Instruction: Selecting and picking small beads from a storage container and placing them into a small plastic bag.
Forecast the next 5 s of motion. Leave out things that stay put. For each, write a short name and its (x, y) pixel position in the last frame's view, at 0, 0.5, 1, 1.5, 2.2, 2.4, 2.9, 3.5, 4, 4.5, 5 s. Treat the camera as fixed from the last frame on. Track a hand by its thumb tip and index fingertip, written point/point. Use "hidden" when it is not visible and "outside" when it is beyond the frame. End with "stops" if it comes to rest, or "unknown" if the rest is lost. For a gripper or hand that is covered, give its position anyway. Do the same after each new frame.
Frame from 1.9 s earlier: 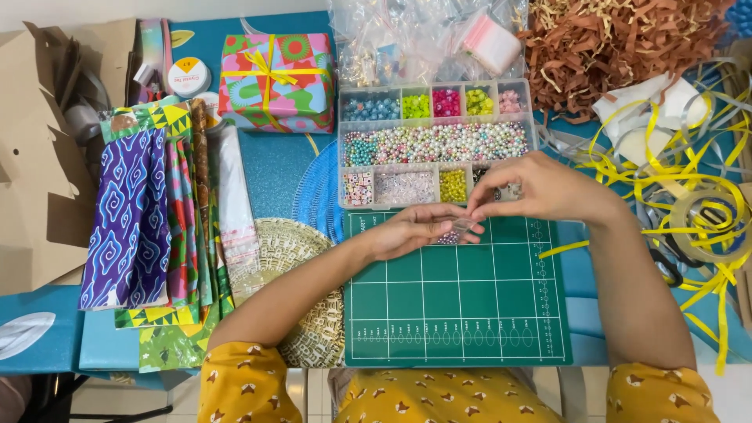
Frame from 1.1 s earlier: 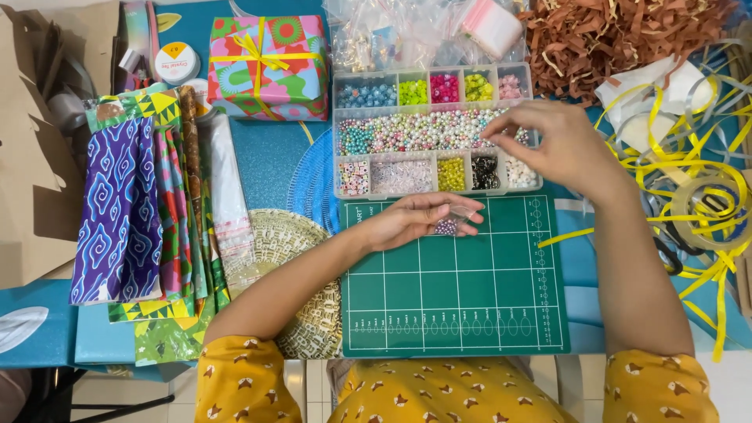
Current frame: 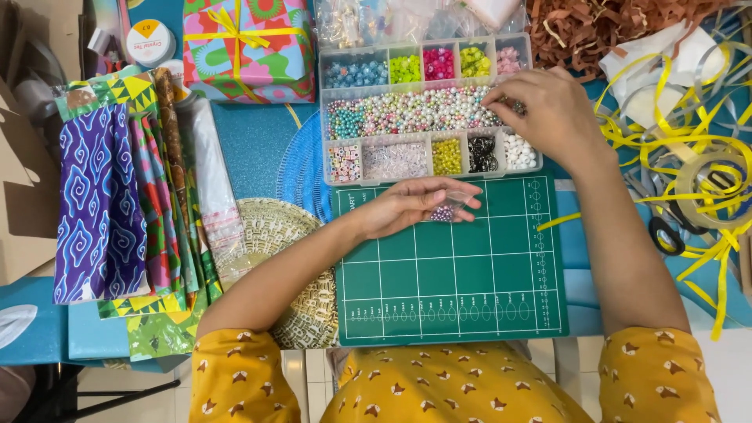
right hand: (491, 108)/(489, 103) (470, 191)/(466, 183) (450, 233)/(438, 228) (355, 339)/(320, 323) (536, 87)/(530, 80) (532, 88)/(521, 89) (536, 89)/(522, 90) (507, 105)/(511, 103) (496, 113)/(505, 106) (471, 186)/(465, 182) (469, 188)/(463, 182)

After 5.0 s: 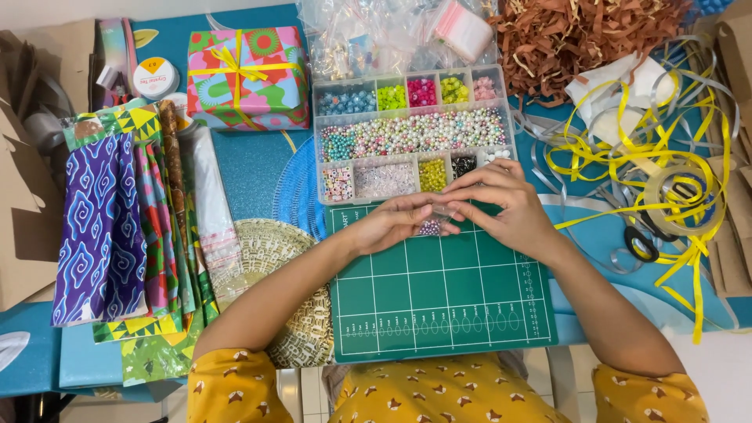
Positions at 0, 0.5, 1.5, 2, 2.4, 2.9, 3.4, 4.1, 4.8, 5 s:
right hand: (452, 204)/(446, 199) (479, 135)/(476, 130) (463, 145)/(468, 136) (459, 199)/(451, 195) (455, 203)/(447, 198) (461, 200)/(451, 196) (459, 199)/(448, 197) (508, 126)/(513, 128) (503, 127)/(502, 129) (500, 124)/(512, 123)

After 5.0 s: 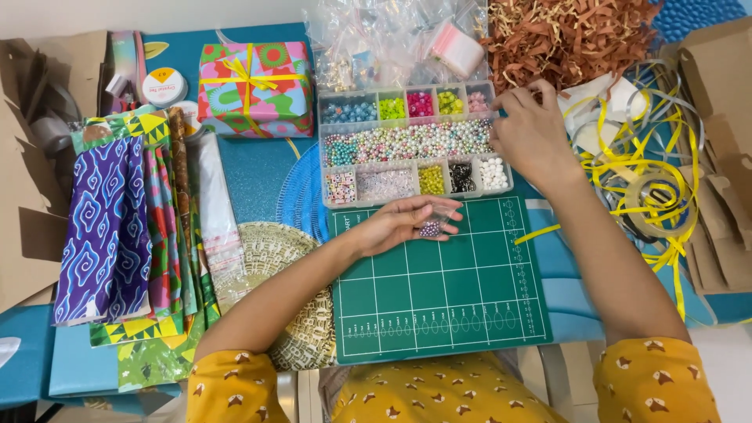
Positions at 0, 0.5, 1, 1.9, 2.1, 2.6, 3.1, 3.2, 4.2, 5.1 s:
right hand: (493, 135)/(504, 134) (482, 155)/(482, 147) (454, 204)/(451, 198) (484, 143)/(482, 140) (481, 147)/(481, 143) (476, 143)/(476, 141) (458, 186)/(458, 181) (452, 194)/(450, 188) (457, 204)/(449, 188) (495, 150)/(497, 154)

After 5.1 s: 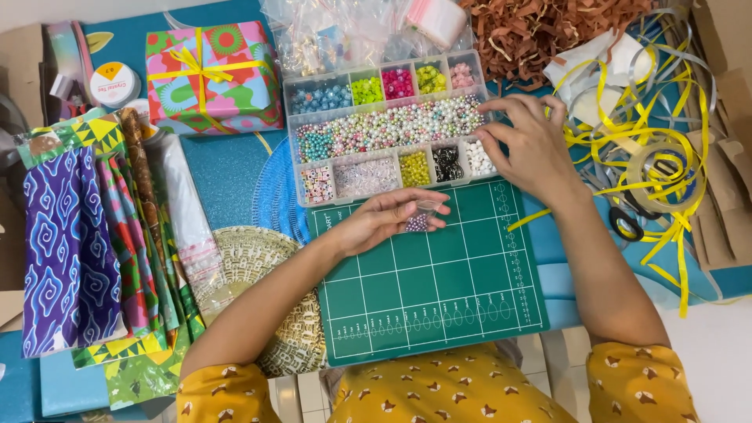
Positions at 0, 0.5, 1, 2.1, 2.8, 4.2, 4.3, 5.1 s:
small clear plastic bag of purple beads: (418, 219) (419, 219) (418, 219) (420, 209) (438, 203) (426, 229) stops
left hand: (415, 204)/(444, 197) (416, 205)/(445, 196) (416, 205)/(445, 197) (429, 223)/(444, 195) (421, 230)/(419, 194) (422, 200)/(444, 207) (420, 202)/(443, 205) (421, 205)/(451, 204)
right hand: (482, 132)/(485, 135) (473, 137)/(479, 134) (468, 137)/(478, 134) (432, 201)/(439, 194) (447, 204)/(451, 203) (431, 214)/(433, 212) (430, 212)/(432, 213) (497, 117)/(490, 115)

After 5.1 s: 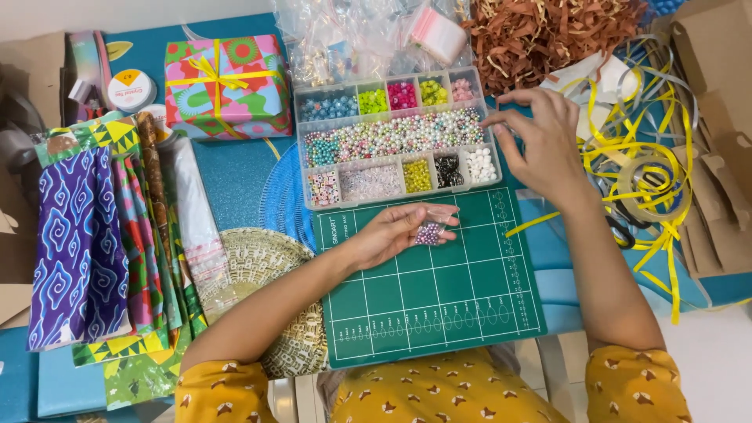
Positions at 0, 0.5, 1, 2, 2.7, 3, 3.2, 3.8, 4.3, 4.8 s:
right hand: (496, 127)/(490, 125) (485, 126)/(492, 134) (488, 137)/(489, 141) (482, 136)/(482, 140) (480, 136)/(478, 142) (479, 135)/(479, 141) (477, 135)/(477, 142) (465, 176)/(464, 170) (443, 210)/(442, 211) (461, 159)/(454, 161)

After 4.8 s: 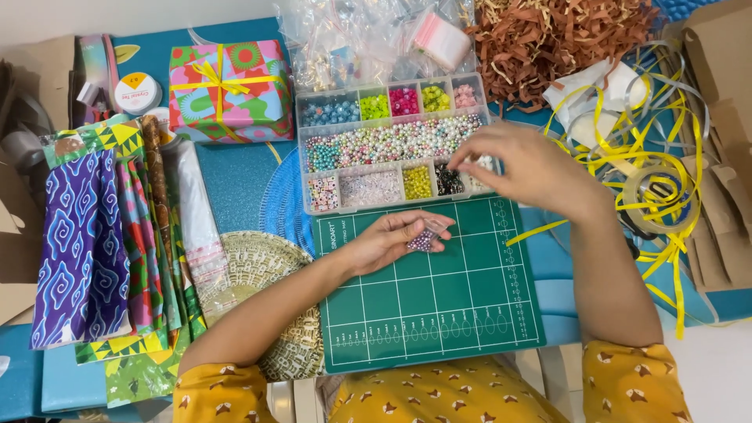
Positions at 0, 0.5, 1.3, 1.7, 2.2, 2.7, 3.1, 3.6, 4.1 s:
right hand: (462, 168)/(454, 171) (490, 139)/(493, 142) (482, 146)/(484, 148) (483, 138)/(490, 142) (478, 148)/(484, 151) (480, 150)/(488, 149) (452, 187)/(455, 184) (443, 207)/(441, 206) (469, 150)/(467, 142)

